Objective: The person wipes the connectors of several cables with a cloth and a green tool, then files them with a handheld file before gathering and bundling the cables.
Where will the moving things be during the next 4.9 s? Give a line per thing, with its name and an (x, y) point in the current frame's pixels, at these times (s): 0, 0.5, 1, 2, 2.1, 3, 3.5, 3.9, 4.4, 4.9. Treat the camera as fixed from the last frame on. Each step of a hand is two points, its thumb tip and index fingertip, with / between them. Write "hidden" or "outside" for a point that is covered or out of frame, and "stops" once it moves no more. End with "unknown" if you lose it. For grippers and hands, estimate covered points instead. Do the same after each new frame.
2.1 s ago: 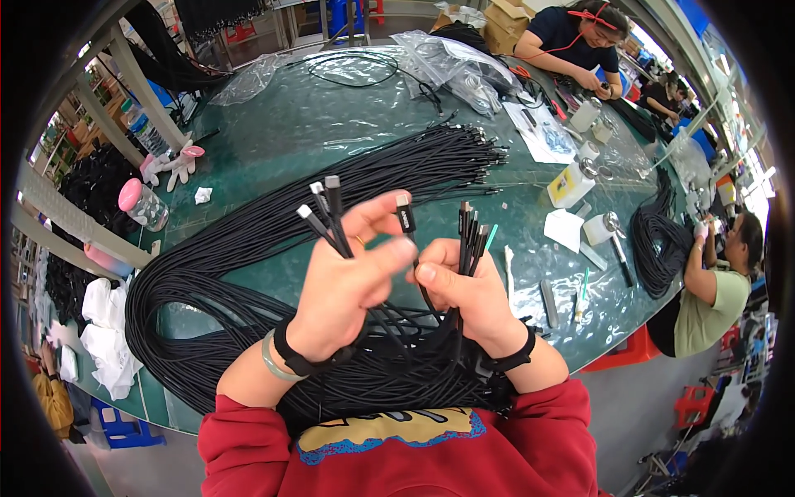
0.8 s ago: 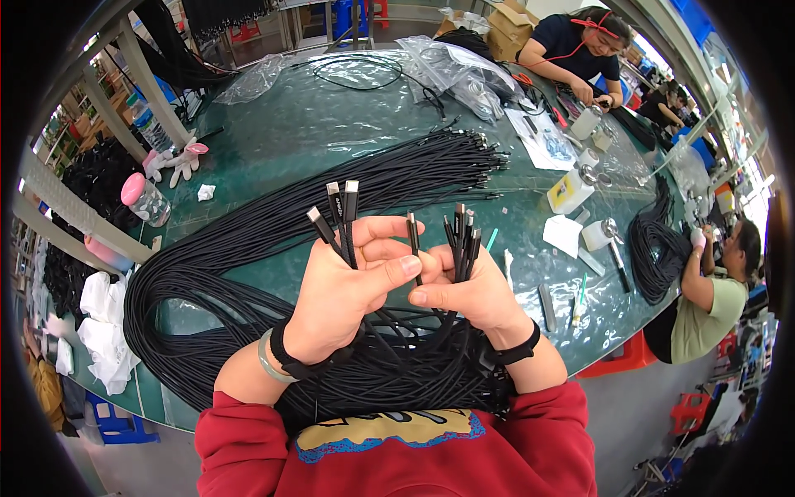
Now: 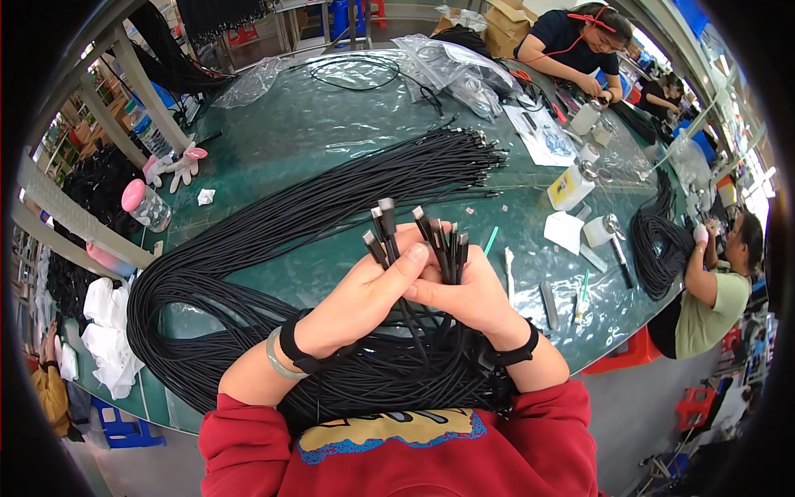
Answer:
bunch of black USB cables: (448, 261) (457, 258) (457, 259) (465, 259) (464, 260) (467, 248) (454, 270) (463, 272) (480, 249) (488, 267)
left hand: (420, 244)/(445, 229) (396, 237)/(403, 212) (410, 261)/(413, 222) (386, 231)/(401, 209) (398, 239)/(406, 215) (404, 231)/(420, 208) (397, 246)/(398, 210) (414, 273)/(421, 209) (438, 281)/(420, 187) (509, 307)/(507, 324)
right hand: (406, 282)/(401, 278) (412, 280)/(417, 286) (412, 301)/(423, 290) (414, 278)/(417, 271) (413, 280)/(416, 274) (431, 274)/(430, 262) (409, 298)/(403, 285) (425, 295)/(409, 285) (439, 262)/(435, 256) (574, 177)/(543, 162)

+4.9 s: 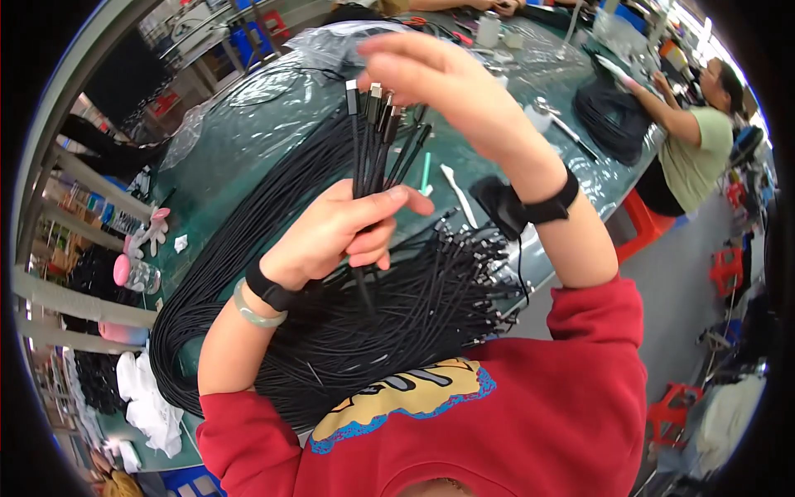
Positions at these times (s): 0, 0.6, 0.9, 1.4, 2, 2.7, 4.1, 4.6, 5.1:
bunch of black USB cables: (371, 168) (395, 204) (396, 286) (383, 234) (338, 221) (329, 228) (321, 252) stops
green tool with cloth-wrapped tip: (426, 174) (426, 174) (426, 174) (426, 174) (426, 174) (426, 174) (434, 156) (432, 145) (422, 147)
left hand: (405, 191)/(424, 213) (432, 207)/(448, 236) (440, 228)/(445, 248) (422, 241)/(442, 236) (364, 203)/(384, 187) (377, 224)/(374, 211) (367, 243)/(373, 227) stops
right hand: (378, 57)/(364, 64) (334, 167)/(337, 159) (320, 197)/(347, 199) (382, 154)/(375, 172) (395, 238)/(397, 245) (384, 250)/(381, 258) (387, 208)/(391, 193) (380, 192)/(389, 175) (371, 204)/(377, 184)

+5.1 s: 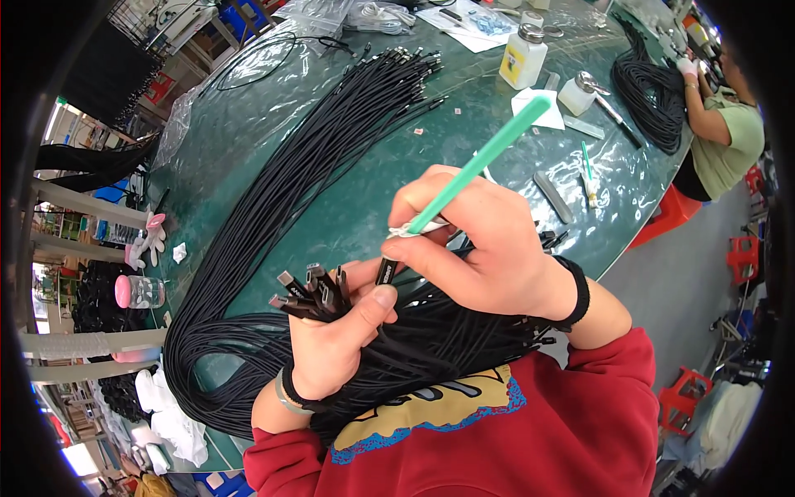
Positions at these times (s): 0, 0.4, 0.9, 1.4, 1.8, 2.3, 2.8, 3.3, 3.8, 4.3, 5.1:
bunch of black USB cables: (323, 302) (325, 295) (326, 293) (321, 292) (320, 288) (321, 283) (321, 284) (327, 288) (438, 201) (388, 267) (366, 275)
green tool with cloth-wrapped tip: (472, 169) (501, 166) (473, 195) (476, 163) (492, 173) (498, 196) (517, 174) (514, 153) (650, 147) (564, 173) (532, 149)
left hand: (386, 291)/(389, 263) (391, 281)/(391, 255) (370, 272)/(391, 265) (369, 273)/(394, 270) (367, 273)/(392, 270) (368, 269)/(396, 277) (377, 281)/(396, 278) (396, 282)/(395, 265) (488, 197)/(492, 191) (451, 255)/(457, 228) (432, 263)/(441, 236)
right hand: (394, 247)/(402, 222) (416, 223)/(427, 203) (396, 246)/(401, 228) (397, 236)/(403, 221) (406, 237)/(413, 220) (401, 258)/(402, 244) (421, 222)/(430, 207) (431, 220)/(438, 202) (603, 173)/(607, 155) (491, 226)/(504, 202) (459, 216)/(473, 201)

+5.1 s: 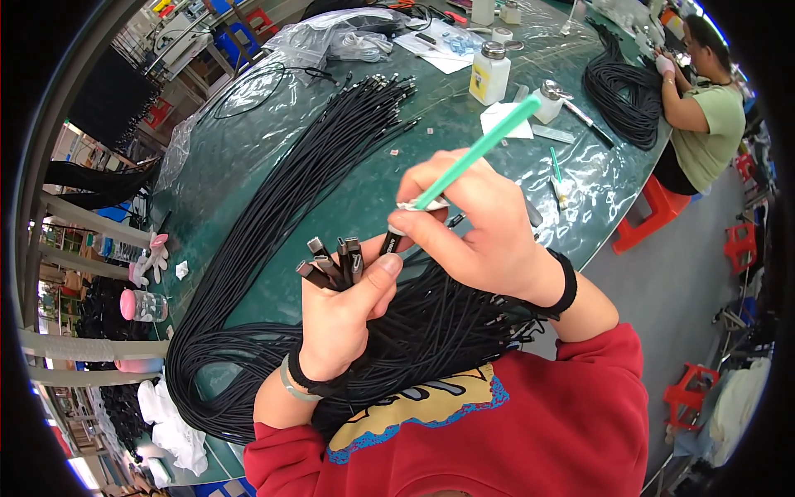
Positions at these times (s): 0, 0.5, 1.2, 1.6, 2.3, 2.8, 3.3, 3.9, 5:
bunch of black USB cables: (338, 270) (342, 272) (349, 287) (358, 296) (359, 298) (359, 295) (335, 273) (354, 292) (331, 267)
green tool with cloth-wrapped tip: (473, 154) (522, 132) (515, 166) (454, 236) (449, 175) (436, 192) (482, 174) (391, 224) (444, 261)
flat gray handheld file: (533, 212) (520, 208) (501, 201) (442, 263) (432, 218) (422, 212) (450, 208) (389, 214) (421, 232)
left hand: (391, 257)/(401, 236) (391, 260)/(403, 245) (403, 275)/(415, 264) (415, 286)/(423, 276) (416, 287)/(423, 279) (417, 289)/(424, 280) (380, 256)/(396, 254) (395, 274)/(407, 279) (375, 256)/(394, 262)
right hand: (408, 215)/(414, 201) (466, 176)/(470, 171) (504, 205)/(502, 198) (443, 262)/(433, 245) (428, 221)/(421, 210) (413, 219)/(410, 201) (450, 204)/(440, 188) (393, 231)/(390, 207) (428, 237)/(426, 211)

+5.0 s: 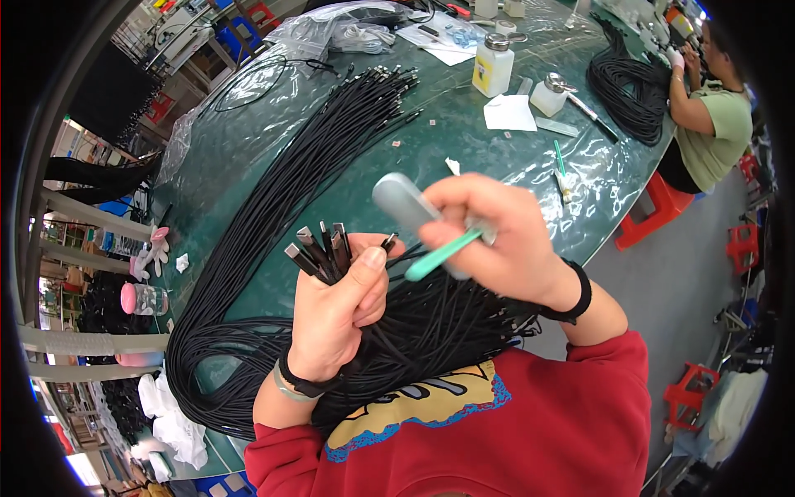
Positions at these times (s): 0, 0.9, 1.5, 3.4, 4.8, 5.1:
bunch of black USB cables: (329, 258) (337, 261) (364, 288) (337, 289) (347, 289) (375, 255)
green tool with cloth-wrapped tip: (445, 252) (505, 195) (393, 206) (438, 233) (371, 240) (485, 140)
flat gray handheld file: (420, 222) (463, 214) (381, 193) (411, 222) (369, 213) (450, 152)
left hand: (374, 247)/(394, 254) (385, 246)/(414, 236) (412, 281)/(428, 280) (400, 281)/(402, 273) (394, 267)/(415, 279) (425, 238)/(438, 222)
right hand: (428, 228)/(425, 202) (467, 213)/(460, 199) (398, 220)/(395, 205) (410, 222)/(408, 203) (385, 223)/(379, 203) (451, 156)/(449, 140)

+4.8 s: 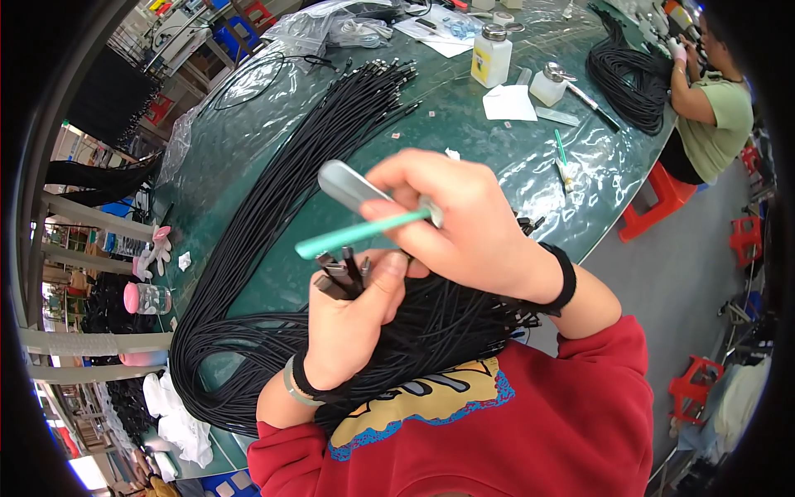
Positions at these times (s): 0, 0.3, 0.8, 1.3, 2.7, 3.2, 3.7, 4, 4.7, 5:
bunch of black USB cables: (345, 278) (373, 245) (375, 226) (363, 246) (350, 290) (343, 297) (358, 309) (358, 302) (314, 266) (319, 278)
green tool with cloth-wrapped tip: (369, 229) (481, 125) (543, 156) (534, 165) (433, 243) (451, 231) (387, 220) (377, 227) (468, 210) (428, 284)
flat gray handheld file: (366, 201) (446, 138) (491, 164) (489, 184) (405, 218) (419, 221) (378, 191) (373, 198) (415, 223) (392, 243)
left hand: (392, 255)/(414, 268) (423, 226)/(436, 211) (417, 211)/(431, 192) (367, 233)/(398, 234) (400, 275)/(398, 267) (394, 274)/(396, 268) (399, 285)/(397, 276) (403, 286)/(401, 275) (355, 251)/(377, 256) (361, 260)/(382, 262)
right hand: (382, 211)/(376, 191) (447, 142)/(445, 126) (498, 161)/(490, 146) (494, 175)/(488, 169) (408, 218)/(408, 193) (426, 226)/(423, 203) (392, 210)/(392, 188) (384, 210)/(385, 190) (420, 220)/(411, 205) (402, 257)/(403, 237)

